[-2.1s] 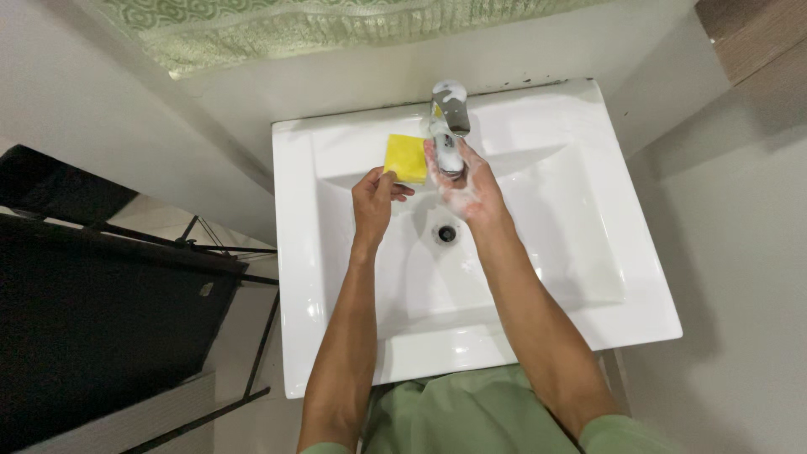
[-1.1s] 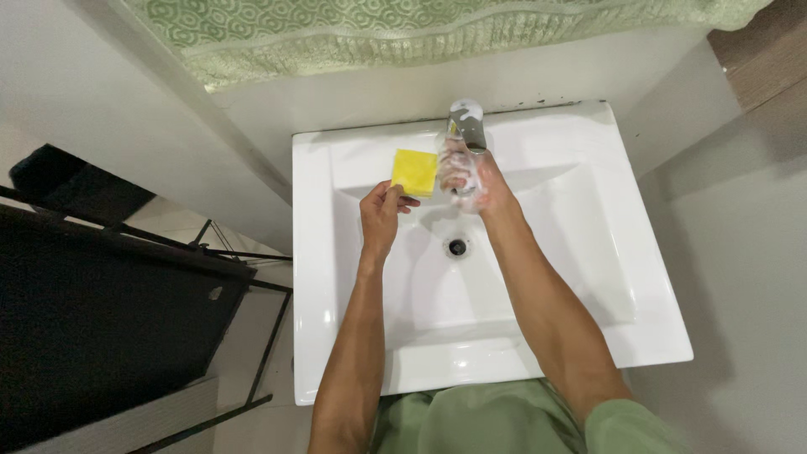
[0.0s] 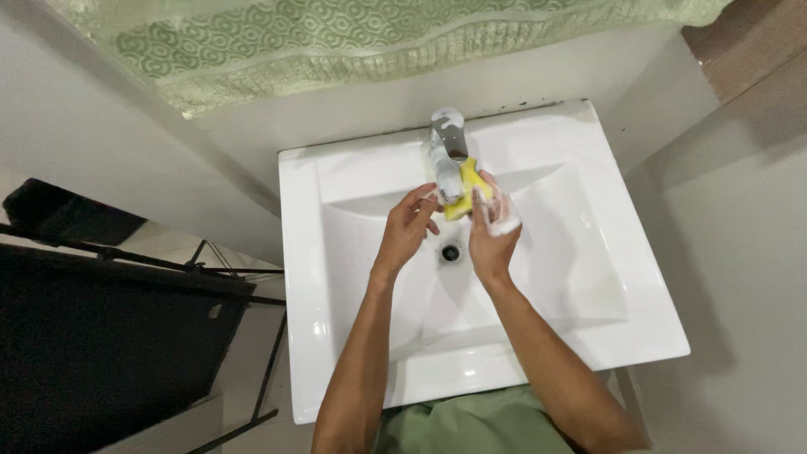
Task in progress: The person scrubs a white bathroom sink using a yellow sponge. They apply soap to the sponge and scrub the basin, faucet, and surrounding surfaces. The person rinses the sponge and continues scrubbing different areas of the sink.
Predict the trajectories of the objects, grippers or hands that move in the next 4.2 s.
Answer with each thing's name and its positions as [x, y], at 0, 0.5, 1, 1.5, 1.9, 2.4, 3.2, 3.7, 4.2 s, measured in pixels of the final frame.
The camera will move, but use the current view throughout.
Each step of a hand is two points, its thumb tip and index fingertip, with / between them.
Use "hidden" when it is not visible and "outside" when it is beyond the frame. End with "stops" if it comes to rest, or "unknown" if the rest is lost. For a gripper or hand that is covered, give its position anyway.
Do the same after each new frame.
yellow and green sponge: [468, 189] [460, 167] [462, 186] [467, 184] [470, 191] [457, 203] [456, 184] [471, 180] [477, 195]
chrome faucet lever: [450, 134] [450, 134] [450, 134] [450, 134] [450, 134] [450, 134] [458, 143] [469, 138] [475, 147]
left hand: [431, 202]/[436, 189] [421, 195]/[441, 195] [406, 189]/[422, 192] [411, 189]/[427, 194] [414, 189]/[429, 194] [425, 188]/[426, 177] [448, 159]/[450, 117] [427, 200]/[432, 184] [473, 161]/[477, 175]
right hand: [474, 197]/[479, 178] [449, 176]/[465, 161] [451, 163]/[448, 165] [460, 161]/[457, 169] [461, 173]/[460, 185] [448, 189]/[444, 185] [457, 165]/[448, 168] [466, 158]/[459, 163] [472, 160]/[455, 164]

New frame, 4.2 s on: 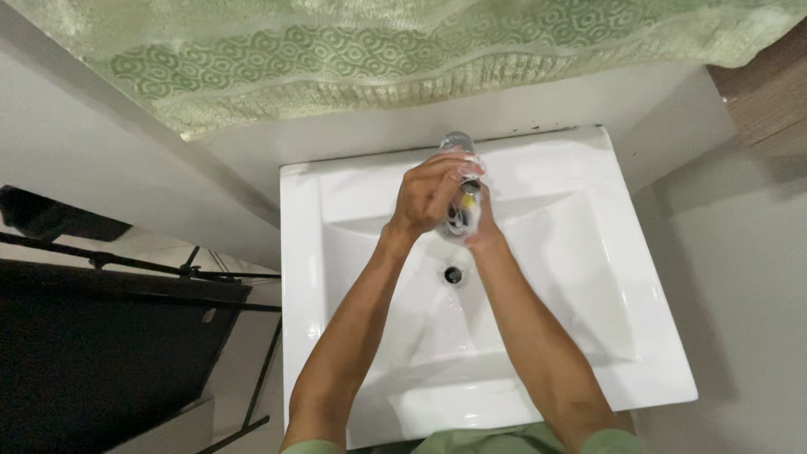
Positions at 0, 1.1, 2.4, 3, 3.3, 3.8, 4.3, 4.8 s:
yellow and green sponge: [468, 202] [455, 198] [439, 195] [437, 169] [453, 184] [479, 173] [454, 190] [463, 197]
chrome faucet lever: [462, 155] [456, 157] [441, 146] stops
left hand: [459, 170]/[463, 184] [451, 121]/[466, 127] [402, 214]/[413, 209] [392, 209]/[414, 208] [436, 206]/[428, 176] [449, 161]/[449, 141] [448, 177]/[431, 154] [432, 196]/[437, 182]
right hand: [462, 166]/[445, 170] [449, 177]/[444, 180] [426, 182]/[439, 180] [419, 148]/[425, 125] [455, 155]/[447, 148] [498, 138]/[477, 146] [449, 179]/[443, 179] [462, 187]/[446, 189]

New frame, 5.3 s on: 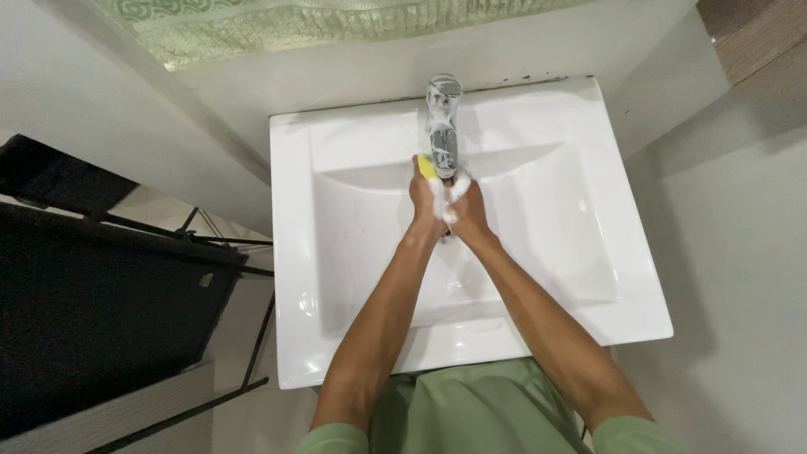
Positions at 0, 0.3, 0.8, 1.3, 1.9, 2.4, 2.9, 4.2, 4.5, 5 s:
yellow and green sponge: [430, 170] [442, 178] [437, 178] [452, 191] [452, 164] [456, 162] [466, 150] [461, 169] [459, 142] [442, 121]
left hand: [418, 159]/[441, 161] [434, 182]/[426, 164] [426, 157]/[453, 157] [441, 170]/[442, 176] [439, 134]/[448, 116] [412, 161]/[426, 155] [411, 163]/[427, 159] [415, 160]/[429, 156] stops
right hand: [437, 182]/[438, 167] [439, 163]/[426, 168] [438, 173]/[436, 184] [459, 170]/[447, 166] [448, 146]/[453, 131] [442, 131]/[430, 132] [454, 128]/[447, 132] [442, 145]/[440, 148] [448, 122]/[440, 124] [431, 133]/[444, 128]

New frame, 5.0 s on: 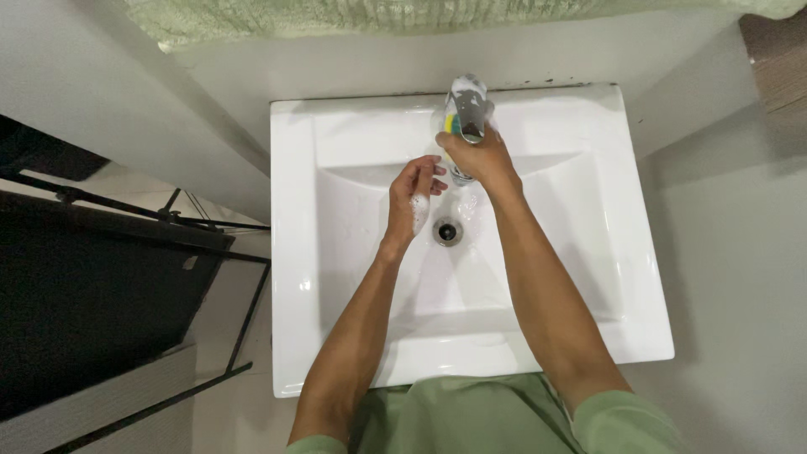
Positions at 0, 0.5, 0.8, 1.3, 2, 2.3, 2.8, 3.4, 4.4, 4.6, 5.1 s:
yellow and green sponge: [454, 125] [462, 113] [455, 69] [442, 81] [476, 132] [498, 113] [469, 176] [415, 163] [426, 92] [436, 68] [427, 99]
left hand: [428, 164]/[440, 159] [445, 158]/[448, 141] [437, 163]/[442, 152] [435, 167]/[441, 157] [425, 164]/[434, 155] [422, 161]/[429, 151] [432, 165]/[435, 156] [418, 168]/[413, 154] [422, 93]/[437, 93] [429, 74]/[447, 75] [421, 109]/[437, 99]
right hand: [443, 137]/[455, 132] [447, 113]/[469, 93] [442, 79]/[456, 81] [444, 99]/[455, 82] [501, 85]/[461, 91] [499, 87]/[469, 89] [446, 178]/[477, 153] [437, 189]/[434, 169] [482, 166]/[471, 157] stops

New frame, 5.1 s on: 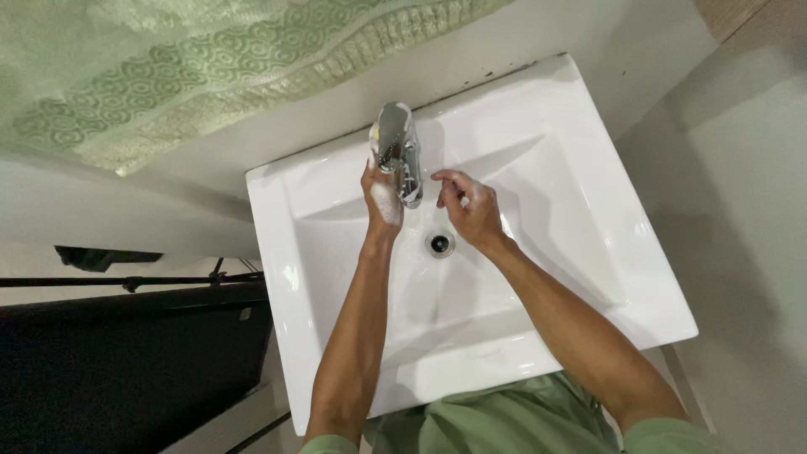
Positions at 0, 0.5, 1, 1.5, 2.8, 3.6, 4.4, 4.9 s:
yellow and green sponge: [376, 139] [386, 155] [398, 171] hidden [443, 185] [407, 118] [417, 169] [423, 165]
chrome faucet lever: [392, 135] [392, 135] [392, 135] [392, 135] [392, 135] [365, 140] [349, 155] [349, 155]
left hand: [371, 151]/[386, 133] [372, 105]/[398, 104] [372, 149]/[375, 120] [379, 146]/[386, 124] [380, 196]/[414, 196] [388, 196]/[416, 201] [393, 200]/[414, 205] [398, 199]/[418, 212]
right hand: [446, 184]/[434, 178] [444, 186]/[433, 181] [444, 186]/[433, 180] [446, 186]/[435, 181] [457, 189]/[452, 161] [405, 95]/[399, 92] [405, 155]/[411, 141] [409, 157]/[402, 158]

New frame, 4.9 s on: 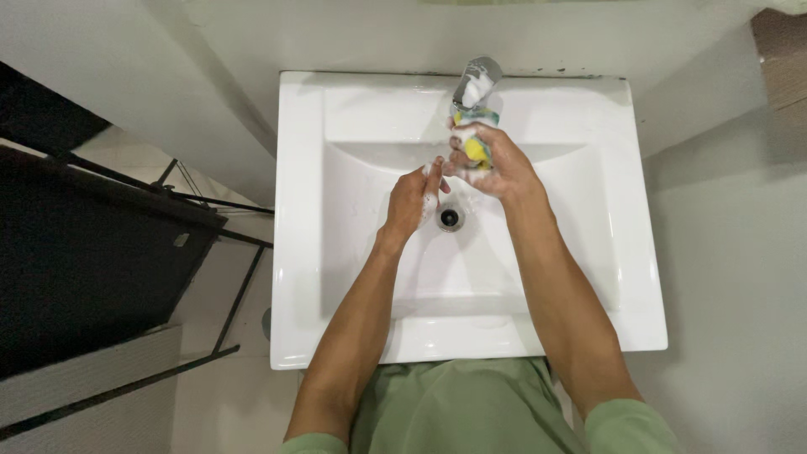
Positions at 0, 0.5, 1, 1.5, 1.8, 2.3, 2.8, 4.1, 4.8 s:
yellow and green sponge: [475, 139] [475, 143] [479, 145] [476, 135] [477, 134] [500, 153] [490, 119] [507, 78] [495, 74]
left hand: [441, 162]/[447, 184] [442, 168]/[447, 181] [441, 164]/[445, 186] [438, 167]/[445, 181] [442, 171]/[448, 184] [459, 126]/[432, 83] [453, 67]/[435, 89] [497, 112]/[493, 68] [489, 74]/[477, 40]
right hand: [466, 125]/[458, 123] [461, 131]/[455, 131] [468, 133]/[464, 135] [468, 125]/[462, 124] [462, 114]/[461, 118] [479, 140]/[478, 132] [493, 110]/[490, 99] [506, 95]/[497, 62] [496, 128]/[498, 100]

